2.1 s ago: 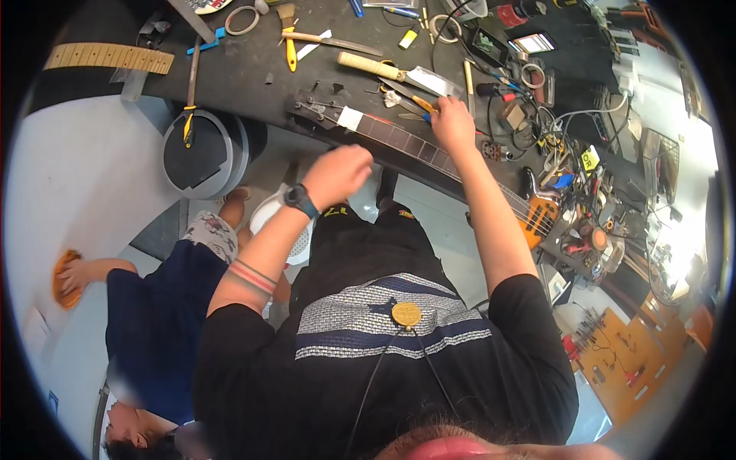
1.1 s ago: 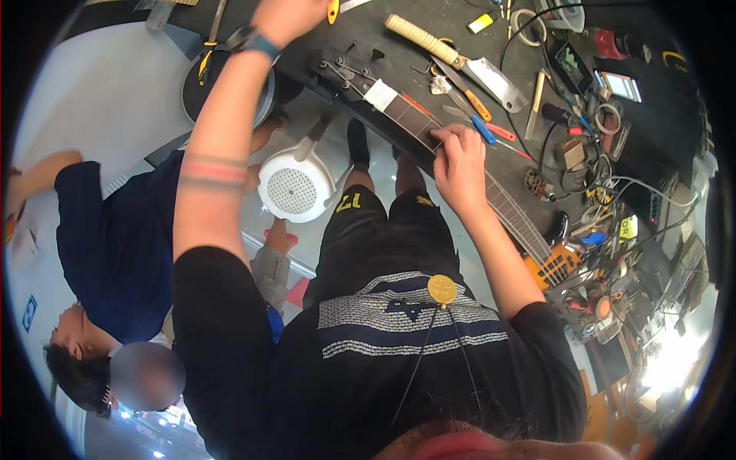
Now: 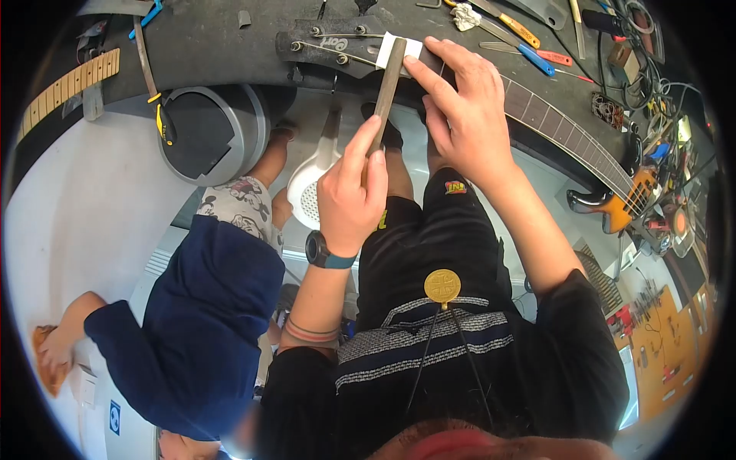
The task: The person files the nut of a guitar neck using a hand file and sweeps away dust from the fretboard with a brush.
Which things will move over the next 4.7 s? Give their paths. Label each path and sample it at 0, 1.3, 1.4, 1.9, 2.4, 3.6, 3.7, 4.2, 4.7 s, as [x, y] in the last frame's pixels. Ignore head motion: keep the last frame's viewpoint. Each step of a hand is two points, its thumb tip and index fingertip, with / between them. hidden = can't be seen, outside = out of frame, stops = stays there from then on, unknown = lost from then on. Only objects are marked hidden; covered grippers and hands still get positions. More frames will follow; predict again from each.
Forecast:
metal hand file with wooden handle: [383, 109] [394, 75] [386, 105] [400, 44] [344, 116] [405, 34] [399, 56] [390, 104] [397, 72]
left hand: [375, 160]/[372, 124] [388, 135]/[389, 100] [382, 148]/[384, 114] [395, 94]/[398, 59] [346, 170]/[338, 141] [396, 88]/[401, 50] [389, 109]/[393, 71] [381, 153]/[384, 115] [391, 126]/[394, 93]
right hand: [438, 101]/[408, 62] [444, 101]/[409, 63] [443, 99]/[408, 60] [444, 100]/[408, 61] [495, 86]/[499, 39] [445, 110]/[407, 65] stops

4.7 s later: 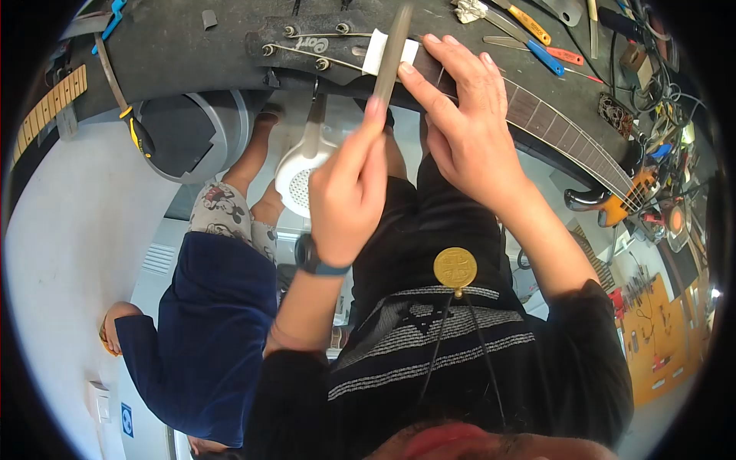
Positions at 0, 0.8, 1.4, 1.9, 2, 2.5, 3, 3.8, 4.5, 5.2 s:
metal hand file with wooden handle: [385, 78] [390, 62] [381, 94] [361, 133] [356, 129] [391, 47] [387, 68] [383, 89] [386, 73] [398, 31]
left hand: [379, 139]/[382, 103] [380, 123]/[384, 87] [369, 155]/[373, 128] [354, 185]/[350, 158] [353, 184]/[348, 156] [382, 100]/[387, 68] [375, 129]/[380, 96] [370, 147]/[374, 117] [378, 129]/[381, 96] [388, 87]/[390, 54]

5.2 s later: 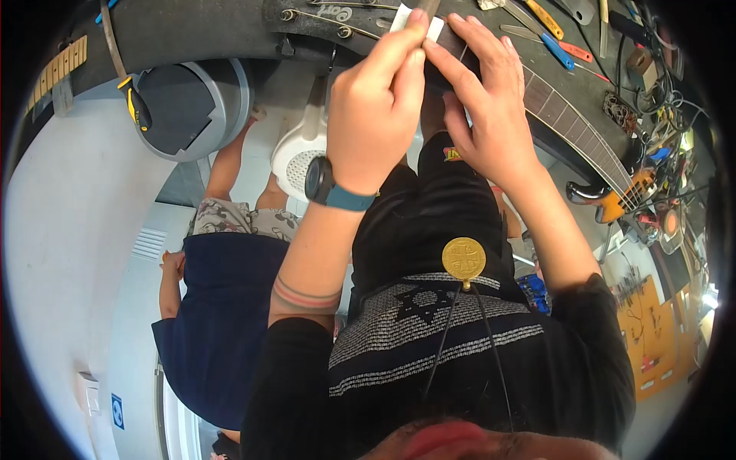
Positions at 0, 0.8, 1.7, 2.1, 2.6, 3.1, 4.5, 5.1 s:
metal hand file with wooden handle: [428, 7] [420, 25] [402, 73] [406, 61] [406, 61] [406, 61] hidden [416, 35]
left hand: [413, 60]/[418, 28] [404, 79]/[412, 45] [386, 131]/[391, 102] [389, 122]/[397, 91] [415, 58]/[421, 29] [390, 117]/[399, 89] [409, 72]/[417, 48] [401, 86]/[410, 61]

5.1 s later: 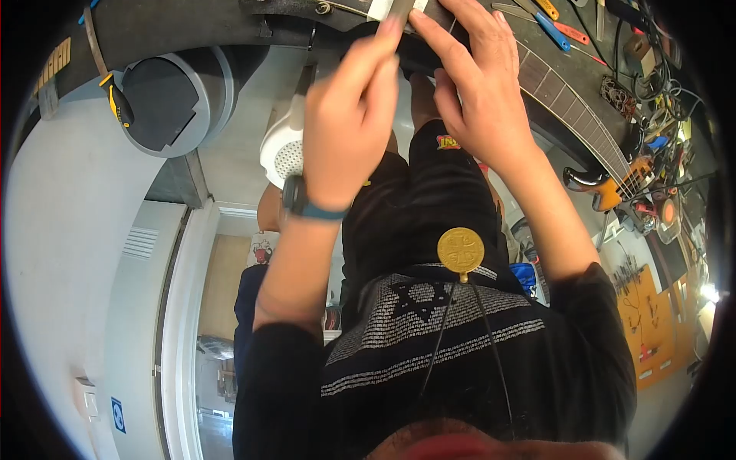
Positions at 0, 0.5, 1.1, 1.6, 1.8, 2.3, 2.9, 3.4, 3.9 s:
metal hand file with wooden handle: [400, 9] [401, 9] [401, 9] outside [397, 21] [398, 17] [400, 13] [405, 3] [338, 11]
left hand: [385, 63]/[394, 36] [397, 43]/[404, 11] [388, 65]/[395, 32] [392, 44]/[403, 16] [384, 78]/[391, 42] [400, 35]/[405, 4] [383, 76]/[389, 44] [391, 59]/[396, 28] [343, 52]/[330, 11]

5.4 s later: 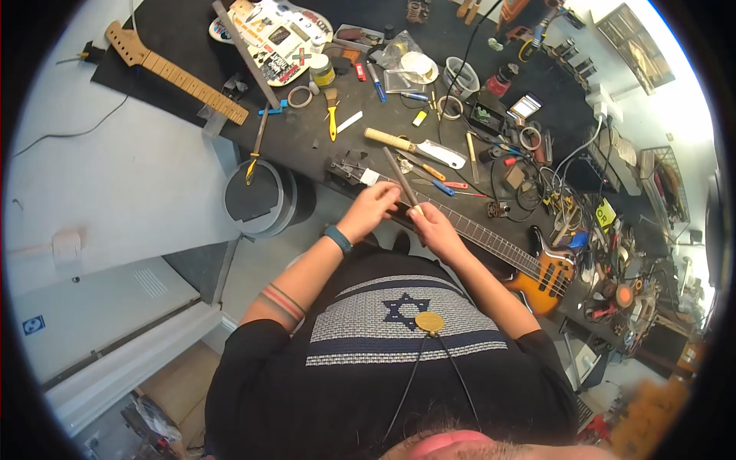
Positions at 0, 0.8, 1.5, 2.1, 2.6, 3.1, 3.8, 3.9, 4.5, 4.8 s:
metal hand file with wooden handle: [407, 190] [415, 211] [414, 189] [411, 201] [418, 210] [414, 199] [397, 172] [391, 169] [329, 162] [300, 162]
yellow-handled paintbrush: [332, 115] [331, 114] [384, 172] [386, 193] [366, 170] [369, 167] [386, 201] [383, 198] [318, 167] [291, 171]
small dark metal guitar hardware part: [498, 209] [498, 209] [498, 209] [498, 209] [498, 209] [498, 209] [498, 209] [498, 209] [501, 211] [461, 155]
left hand: [397, 192]/[402, 191] [333, 119]/[335, 118] [382, 172]/[384, 175] [384, 191]/[383, 200] [366, 172]/[360, 174] [371, 170]/[367, 169] [399, 183]/[401, 193] [395, 182]/[397, 191] [332, 159]/[334, 166] [303, 159]/[305, 164]
right hand: [410, 211]/[409, 219] [409, 230]/[419, 231] [417, 205]/[418, 204] [412, 216]/[414, 214] [417, 231]/[422, 227] [414, 220]/[419, 217] [407, 197]/[401, 197] [399, 197]/[398, 198] [496, 212]/[512, 212] [456, 158]/[468, 152]

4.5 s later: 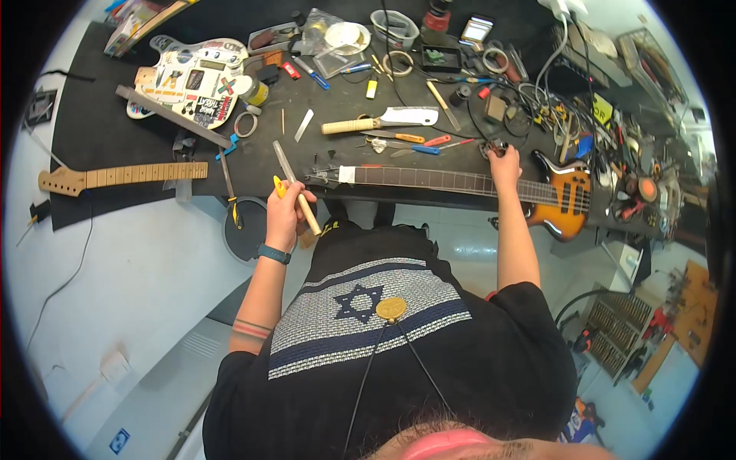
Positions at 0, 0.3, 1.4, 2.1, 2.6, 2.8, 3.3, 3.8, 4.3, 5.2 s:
metal hand file with wooden handle: [294, 186] [268, 199] [225, 197] [249, 176] [293, 169] [248, 164] [273, 203] [293, 205] [321, 193] [347, 198]
yellow-handled paintbrush: [285, 201] [264, 216] [218, 210] [249, 199] [325, 208] [374, 200] [394, 151] [383, 170] [386, 157] [386, 132]
small dark metal guitar hardware part: [495, 149] [427, 114] [380, 40] hidden hidden hidden hidden hidden hidden hidden
left hand: [297, 182]/[302, 188] [270, 194]/[275, 198] [230, 201]/[235, 205] [248, 175]/[257, 174] [289, 165]/[299, 160] [252, 163]/[260, 158] [272, 203]/[279, 191] [298, 217]/[289, 202] [324, 207]/[316, 191] [346, 222]/[343, 205]
right hand: [489, 152]/[506, 146] [423, 119]/[434, 107] [373, 46]/[389, 47] [332, 126]/[334, 120] [346, 216]/[328, 200] [389, 211]/[374, 208] [399, 160]/[394, 168] [388, 171]/[385, 164] [386, 165]/[389, 151] [366, 185]/[350, 176]

